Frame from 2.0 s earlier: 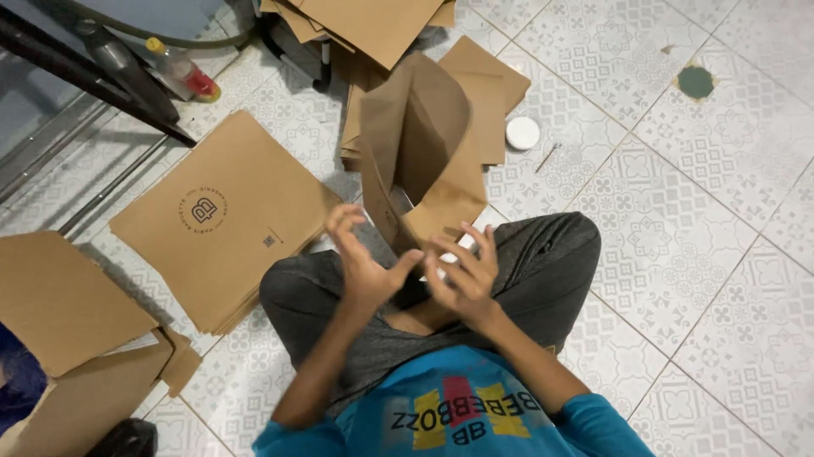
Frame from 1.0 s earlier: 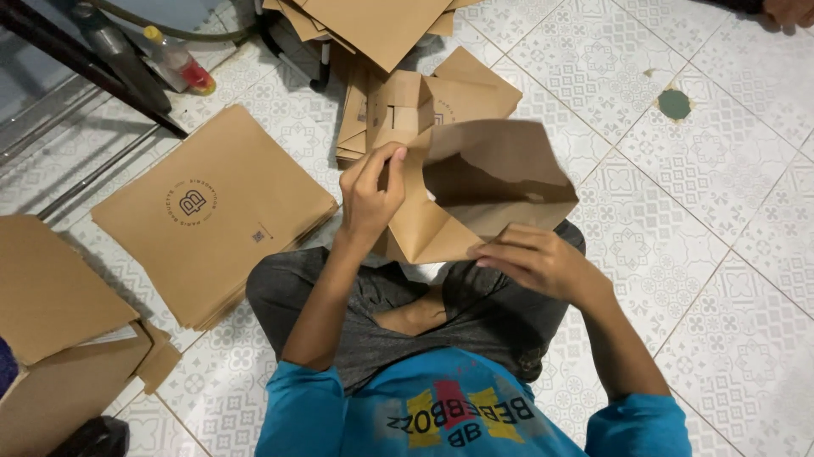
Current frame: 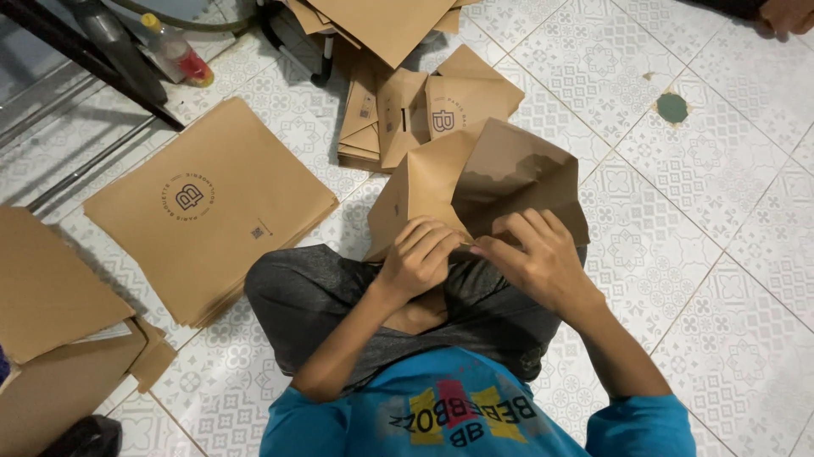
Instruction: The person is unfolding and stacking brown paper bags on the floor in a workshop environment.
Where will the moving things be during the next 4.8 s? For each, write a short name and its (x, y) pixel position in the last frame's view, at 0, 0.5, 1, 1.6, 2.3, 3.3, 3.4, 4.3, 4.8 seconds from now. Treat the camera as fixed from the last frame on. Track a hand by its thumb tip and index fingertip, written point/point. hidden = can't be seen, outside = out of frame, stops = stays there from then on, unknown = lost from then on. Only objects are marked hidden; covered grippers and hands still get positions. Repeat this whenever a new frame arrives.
brown paper bag with logo: (477, 197) (485, 201) (485, 268) (476, 281) (459, 241) (447, 184) (460, 187) (432, 193) (437, 179)
left hand: (461, 237)/(464, 238) (434, 254)/(435, 250) (452, 313)/(444, 304) (447, 246)/(463, 249) (414, 172)/(421, 171) (439, 237)/(437, 236) (427, 234)/(427, 230) (406, 228)/(385, 222) (406, 210)/(414, 196)
right hand: (477, 245)/(484, 243) (483, 260)/(497, 266) (506, 228)/(506, 224) (464, 251)/(476, 253) (526, 282)/(499, 260) (472, 249)/(485, 238) (467, 243)/(480, 230) (463, 288)/(494, 252) (468, 217)/(469, 193)

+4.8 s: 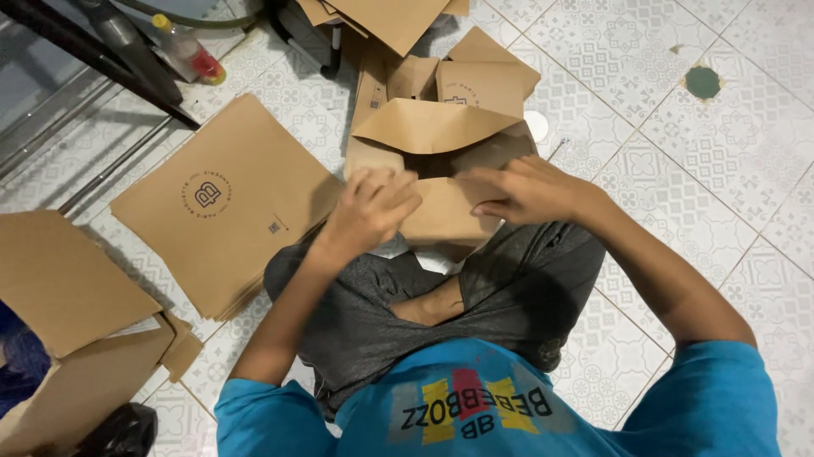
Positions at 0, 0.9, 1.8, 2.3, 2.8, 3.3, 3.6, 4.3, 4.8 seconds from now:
brown paper bag with logo: (443, 175) (438, 164) (440, 166) (431, 170) (457, 164) (455, 154) (460, 156) (457, 155) (452, 173)
left hand: (412, 208)/(420, 193) (428, 225)/(425, 217) (430, 233)/(428, 233) (480, 239)/(466, 234) (439, 221)/(443, 211) (435, 217)/(443, 200) (442, 224)/(453, 209) (433, 212)/(436, 219) (406, 206)/(419, 215)
right hand: (475, 213)/(477, 189) (470, 218)/(471, 211) (470, 220)/(468, 218) (499, 214)/(502, 209) (461, 234)/(459, 214) (454, 227)/(458, 217) (443, 223)/(447, 214) (459, 232)/(460, 227) (496, 222)/(492, 206)

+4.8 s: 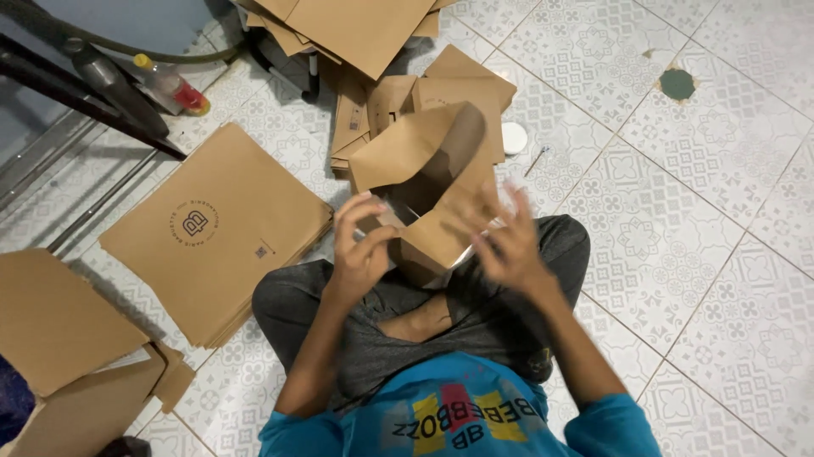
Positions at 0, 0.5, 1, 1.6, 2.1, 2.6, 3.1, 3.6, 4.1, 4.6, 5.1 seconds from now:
brown paper bag with logo: (426, 188) (425, 198) (496, 187) (485, 190) (466, 187) (466, 191) (489, 201) (397, 232) (392, 242) (418, 249) (425, 242)
left hand: (383, 223)/(396, 230) (357, 190)/(349, 196) (461, 243)/(457, 207) (463, 217)/(463, 210) (466, 224)/(468, 227) (447, 243)/(443, 237) (458, 272)/(435, 193) (477, 273)/(475, 208) (470, 274)/(461, 207) (460, 246)/(466, 235) (455, 241)/(459, 245)
right hand: (474, 233)/(468, 217) (497, 211)/(486, 193) (504, 220)/(498, 210) (481, 242)/(475, 223) (493, 234)/(494, 231) (486, 235)/(501, 239) (530, 267)/(539, 260) (487, 246)/(491, 237) (471, 249)/(469, 238) (475, 249)/(470, 231) (459, 249)/(459, 244)

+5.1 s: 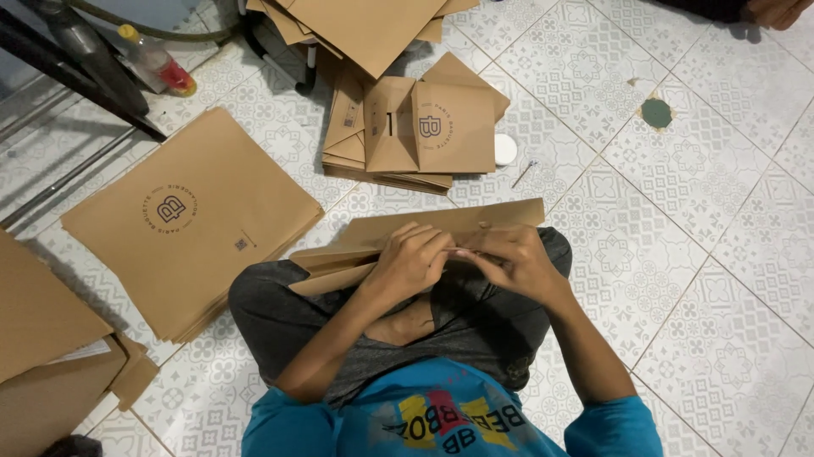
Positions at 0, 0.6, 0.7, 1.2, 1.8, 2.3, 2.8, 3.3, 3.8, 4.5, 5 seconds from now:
brown paper bag with logo: (417, 244) (407, 233) (405, 225) (387, 246) (402, 252) (388, 225) (390, 225) (384, 233) (396, 235) (400, 225) (411, 136)
left hand: (447, 245)/(450, 250) (431, 240)/(420, 235) (427, 235)/(418, 240) (424, 269)/(435, 267) (446, 276)/(442, 251) (432, 259)/(437, 214) (427, 254)/(433, 216) (421, 256)/(427, 220) (427, 235)/(422, 223) (437, 219)/(449, 207) (440, 255)/(438, 200)
right hand: (453, 253)/(453, 248) (475, 237)/(472, 224) (476, 239)/(488, 209) (454, 232)/(470, 217) (456, 234)/(446, 228) (459, 219)/(475, 221) (462, 217)/(478, 208) (459, 250)/(467, 221) (468, 221)/(471, 202) (462, 218)/(452, 209) (541, 150)/(530, 153)

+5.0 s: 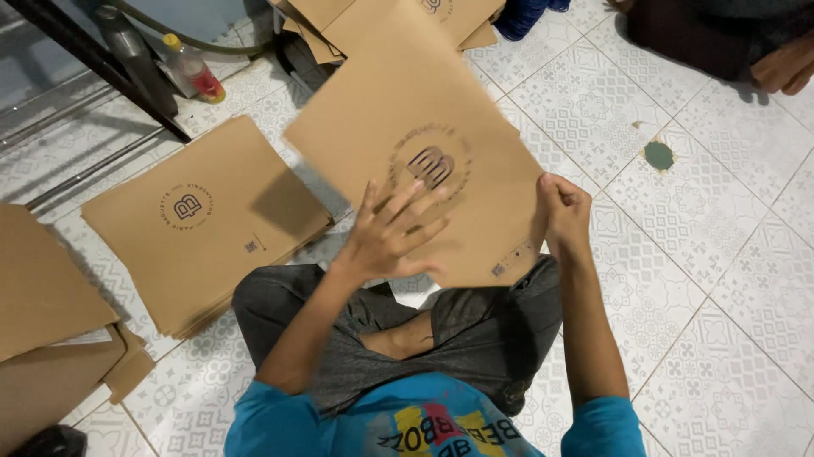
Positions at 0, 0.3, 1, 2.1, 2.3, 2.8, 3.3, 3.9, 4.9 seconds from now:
brown paper bag with logo: (426, 159) (424, 199) (385, 228) (398, 247) (404, 244) (401, 249) (412, 119) (233, 164) (254, 192)
left hand: (447, 272)/(450, 219) (417, 283)/(443, 264) (428, 260)/(434, 212) (450, 264)/(463, 220) (435, 235)/(462, 221) (434, 236)/(457, 223) (350, 202)/(291, 176) (218, 215)/(189, 217) (223, 221)/(206, 210)
right hand: (549, 180)/(538, 183) (495, 195)/(482, 191) (470, 231)/(476, 213) (464, 257)/(466, 238) (457, 262)/(470, 230) (464, 251)/(454, 245) (444, 205)/(467, 172) (287, 169)/(297, 143) (292, 187)/(285, 171)

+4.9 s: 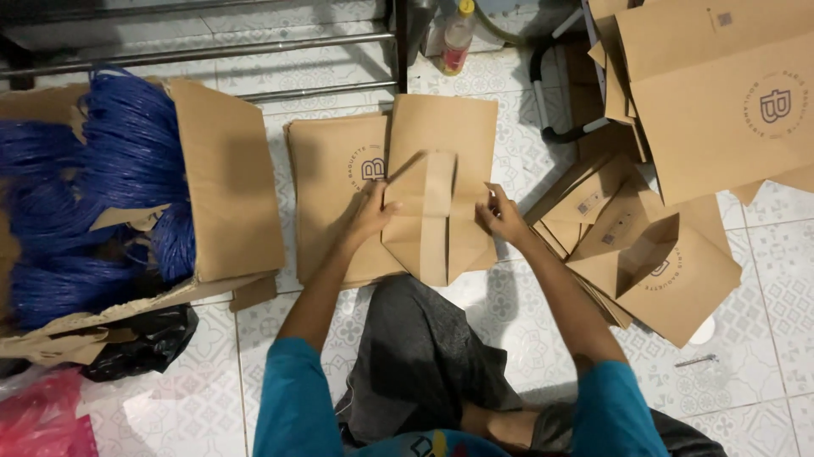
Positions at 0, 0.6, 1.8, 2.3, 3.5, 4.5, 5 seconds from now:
brown paper bag with logo: (440, 188) (438, 190) (438, 188) (440, 187) (441, 185) (437, 181) (467, 194)
left hand: (398, 200)/(386, 176) (410, 209)/(412, 197) (417, 225)/(414, 220) (415, 222)/(413, 217) (409, 242)/(415, 220) (414, 216)/(424, 198) (438, 234)/(408, 181)
right hand: (478, 205)/(480, 185) (424, 215)/(438, 185) (425, 220)/(410, 195) (451, 219)/(454, 200) (408, 253)/(425, 192) (443, 204)/(481, 182) (492, 218)/(520, 214)

